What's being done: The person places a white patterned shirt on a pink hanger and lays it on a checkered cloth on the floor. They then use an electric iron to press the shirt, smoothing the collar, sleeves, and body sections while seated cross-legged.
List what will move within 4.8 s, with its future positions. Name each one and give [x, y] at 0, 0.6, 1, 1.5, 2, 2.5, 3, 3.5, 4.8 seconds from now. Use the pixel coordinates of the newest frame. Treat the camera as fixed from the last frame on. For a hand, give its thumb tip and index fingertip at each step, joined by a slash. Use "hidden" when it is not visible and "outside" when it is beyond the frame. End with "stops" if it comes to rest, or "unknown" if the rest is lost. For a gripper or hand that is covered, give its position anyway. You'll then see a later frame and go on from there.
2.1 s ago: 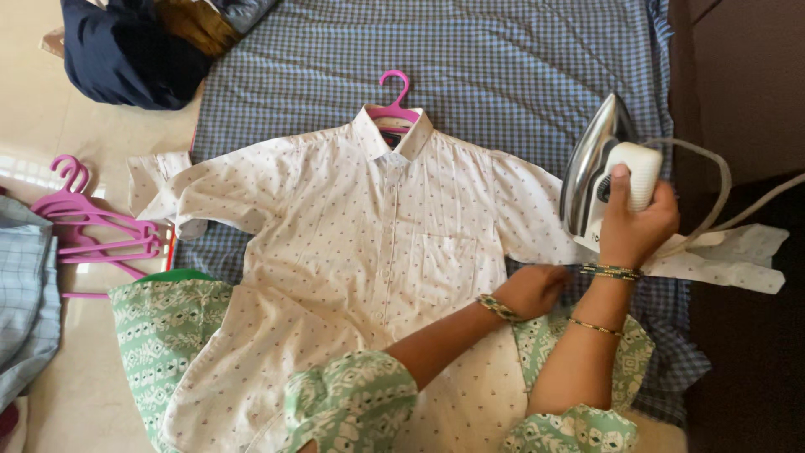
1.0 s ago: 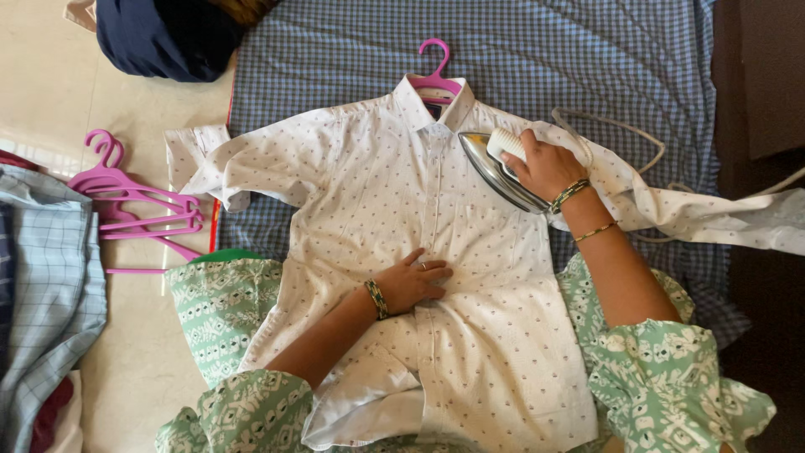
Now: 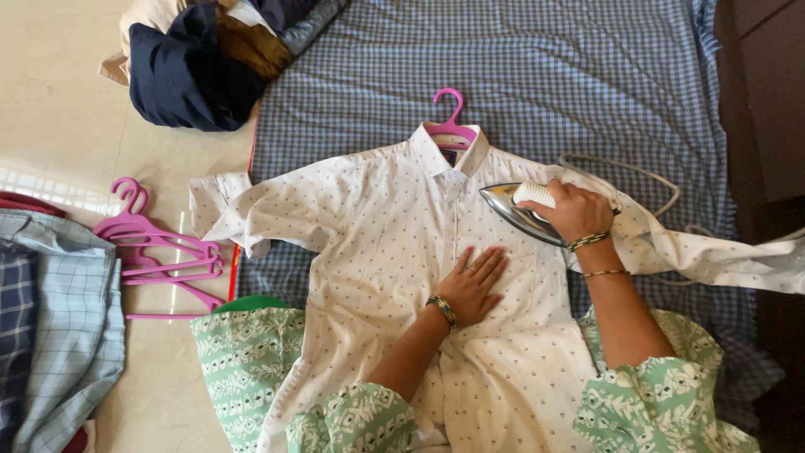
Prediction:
white electric iron: [535, 210] [536, 170] [558, 217] [368, 239] [363, 204] [345, 264] [358, 227] [363, 211] [366, 264]
left hand: [502, 296]/[505, 257] [500, 295]/[504, 255] [401, 241]/[400, 211] [290, 236]/[280, 199] [300, 209]/[293, 190] [311, 236]/[314, 194] [305, 230]/[305, 219] [308, 232]/[307, 219] [295, 195]/[296, 182]
right hand: [520, 208]/[555, 190] [523, 149]/[556, 156] [555, 180]/[590, 194] [371, 238]/[392, 214] [354, 193]/[388, 183] [345, 278]/[364, 250] [356, 228]/[387, 210] [356, 207]/[387, 198] [355, 266]/[380, 247]

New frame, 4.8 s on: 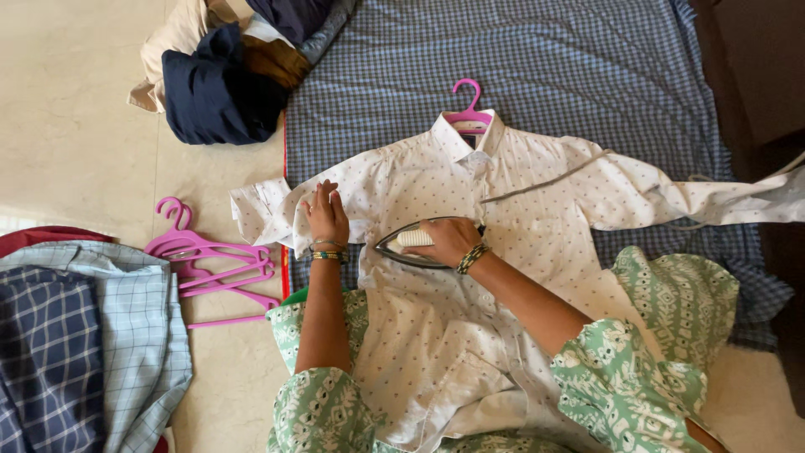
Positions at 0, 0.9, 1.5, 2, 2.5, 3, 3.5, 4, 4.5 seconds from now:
white patterned shirt on a pink hanger: [481, 277] [481, 277] [481, 277] [481, 277] [481, 277] [479, 270] [480, 277] [533, 264] [467, 140]
white electric iron: [421, 243] [699, 122] [676, 84] [672, 95] [658, 100] stops
left hand: [335, 194]/[333, 183] [499, 230]/[500, 199] [504, 231]/[504, 199] [503, 232]/[505, 201] [500, 231]/[503, 200] [388, 174]/[383, 161] [385, 163]/[382, 154] [325, 166]/[312, 116] outside
right hand: [406, 249]/[425, 230] [712, 104]/[734, 92] [684, 94]/[699, 84] [658, 102]/[680, 93] [581, 150]/[598, 140] [546, 170]/[548, 158] [568, 187]/[570, 163] [759, 133]/[753, 106] outside

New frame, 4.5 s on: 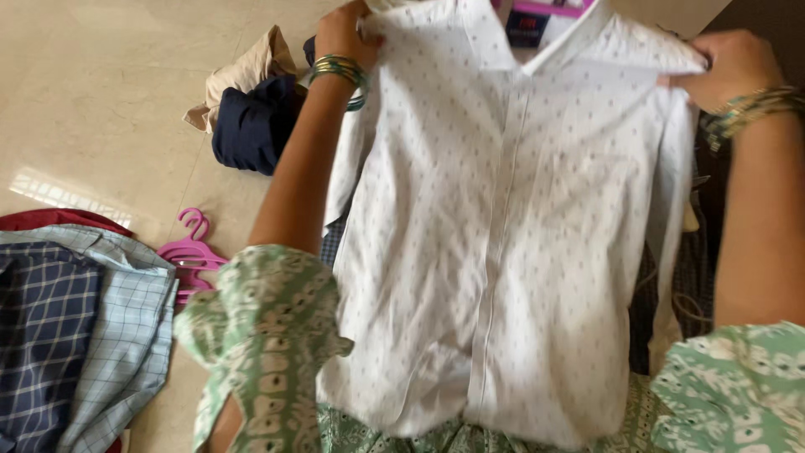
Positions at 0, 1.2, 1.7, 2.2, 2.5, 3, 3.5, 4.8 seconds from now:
white patterned shirt on a pink hanger: [501, 220] [493, 184] [495, 252] [500, 246] [504, 245] [503, 245] [495, 247] [501, 240]
left hand: [379, 37]/[366, 14] [378, 218]/[371, 214] [377, 325]/[373, 299] [478, 365]/[490, 341] [471, 344]/[480, 335] [425, 314]/[434, 305] [375, 292]/[363, 285] [479, 361]/[480, 358]
right hand: [669, 89]/[687, 66] [612, 260]/[619, 247] [612, 355]/[622, 342] [498, 370]/[502, 340] [521, 351]/[521, 336] [501, 365]/[498, 356] [584, 340]/[603, 327] [498, 354]/[496, 346]

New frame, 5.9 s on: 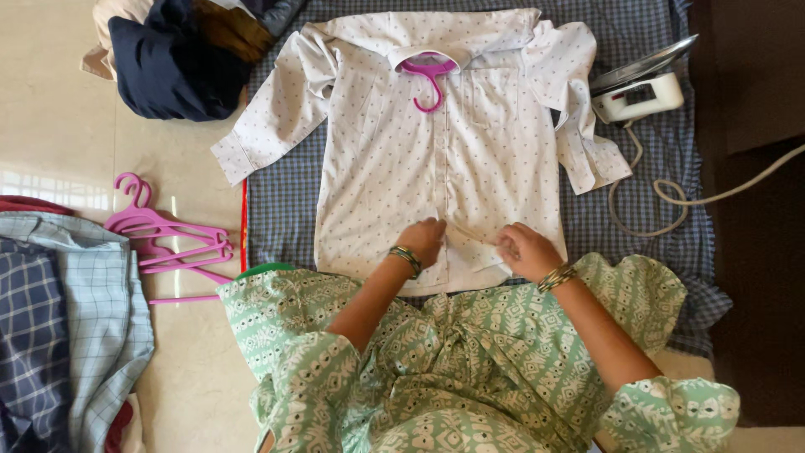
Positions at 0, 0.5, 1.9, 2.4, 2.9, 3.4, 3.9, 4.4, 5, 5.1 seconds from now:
white patterned shirt on a pink hanger: [440, 161] [441, 149] [436, 156] [442, 116] [436, 128] [436, 128] [437, 127] [444, 122] [452, 142] [452, 143]
left hand: [435, 240]/[439, 229] [444, 242]/[436, 242] [461, 251]/[472, 223] [458, 251]/[469, 225] [461, 254]/[471, 227] [460, 255]/[471, 232] [459, 250]/[471, 229] [460, 252]/[471, 229] [467, 284]/[473, 275] [463, 282]/[470, 275]
right hand: [503, 253]/[500, 240] [452, 270]/[447, 260] [518, 50]/[501, 46] outside [491, 140]/[499, 111] [571, 135]/[568, 131] [544, 94]/[552, 96] [572, 186]/[566, 188] [559, 262]/[567, 242] [558, 265]/[567, 240]

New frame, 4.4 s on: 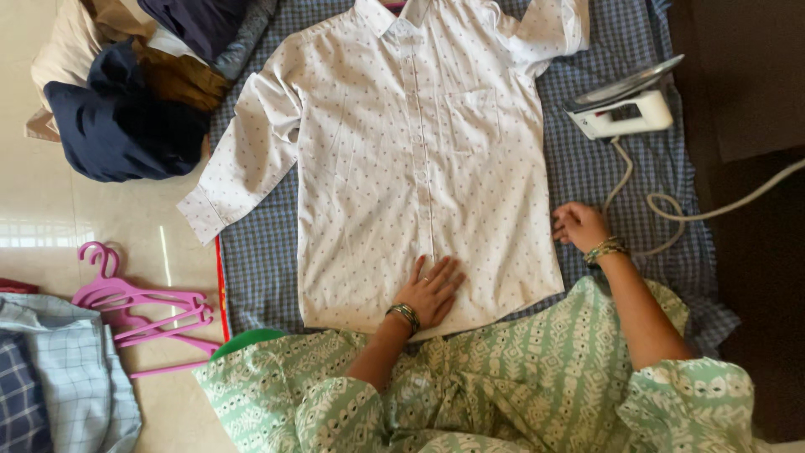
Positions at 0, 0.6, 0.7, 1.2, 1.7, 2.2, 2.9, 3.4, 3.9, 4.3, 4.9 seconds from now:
white patterned shirt on a pink hanger: [421, 164] [431, 187] [432, 188] [429, 191] [420, 193] [423, 175] [413, 163] [409, 156] [409, 156] [404, 157] [416, 159]
left hand: [452, 299]/[460, 273] [462, 330]/[467, 320] [458, 326]/[465, 319] [466, 335]/[461, 330] [475, 328]/[470, 321] [462, 255]/[466, 235] [487, 184]/[487, 157] [513, 174]/[524, 146] [511, 134]/[519, 125] [543, 81]/[544, 80] [541, 207]/[538, 173]
right hand: [560, 213]/[554, 215] [555, 295]/[561, 273] [554, 298]/[561, 271] [565, 280]/[566, 275] [572, 260]/[571, 259] [542, 242]/[558, 239] [537, 246]/[554, 242] [554, 152]/[557, 158] [550, 138]/[556, 145] [532, 178]/[545, 183] [546, 218]/[556, 223]

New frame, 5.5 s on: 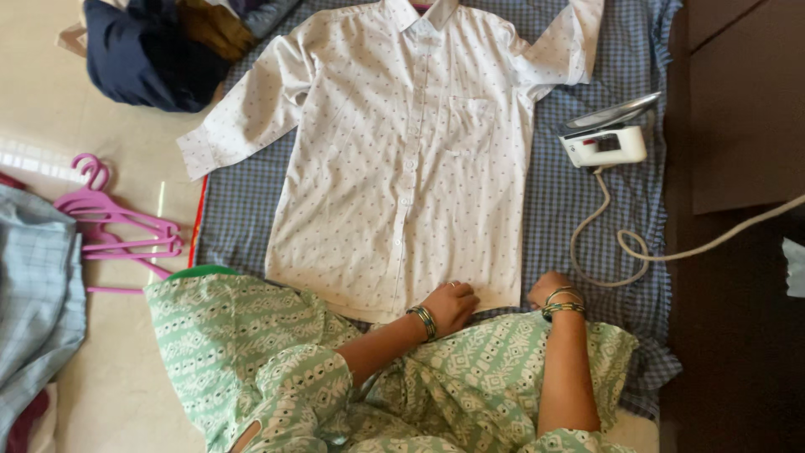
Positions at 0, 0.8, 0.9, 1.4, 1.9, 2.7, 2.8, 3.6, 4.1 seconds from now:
white patterned shirt on a pink hanger: [405, 157] [409, 164] [413, 162] [427, 161] [430, 164] [430, 169] [429, 167] [419, 167] [419, 167]
left hand: [472, 309]/[476, 301] [283, 243]/[269, 231] [282, 251]/[278, 244] [308, 119]/[292, 110] [294, 83]/[294, 106] [326, 133]/[308, 127] [323, 156]/[305, 148] [339, 196]/[346, 180] [428, 221]/[443, 197]
right hand: [532, 298]/[537, 303] [385, 301]/[364, 296] [388, 309]/[372, 310] [350, 283]/[342, 261] [353, 282]/[344, 260] [352, 284]/[344, 261] [351, 285]/[344, 262] [404, 211]/[418, 180] [412, 270]/[399, 250]

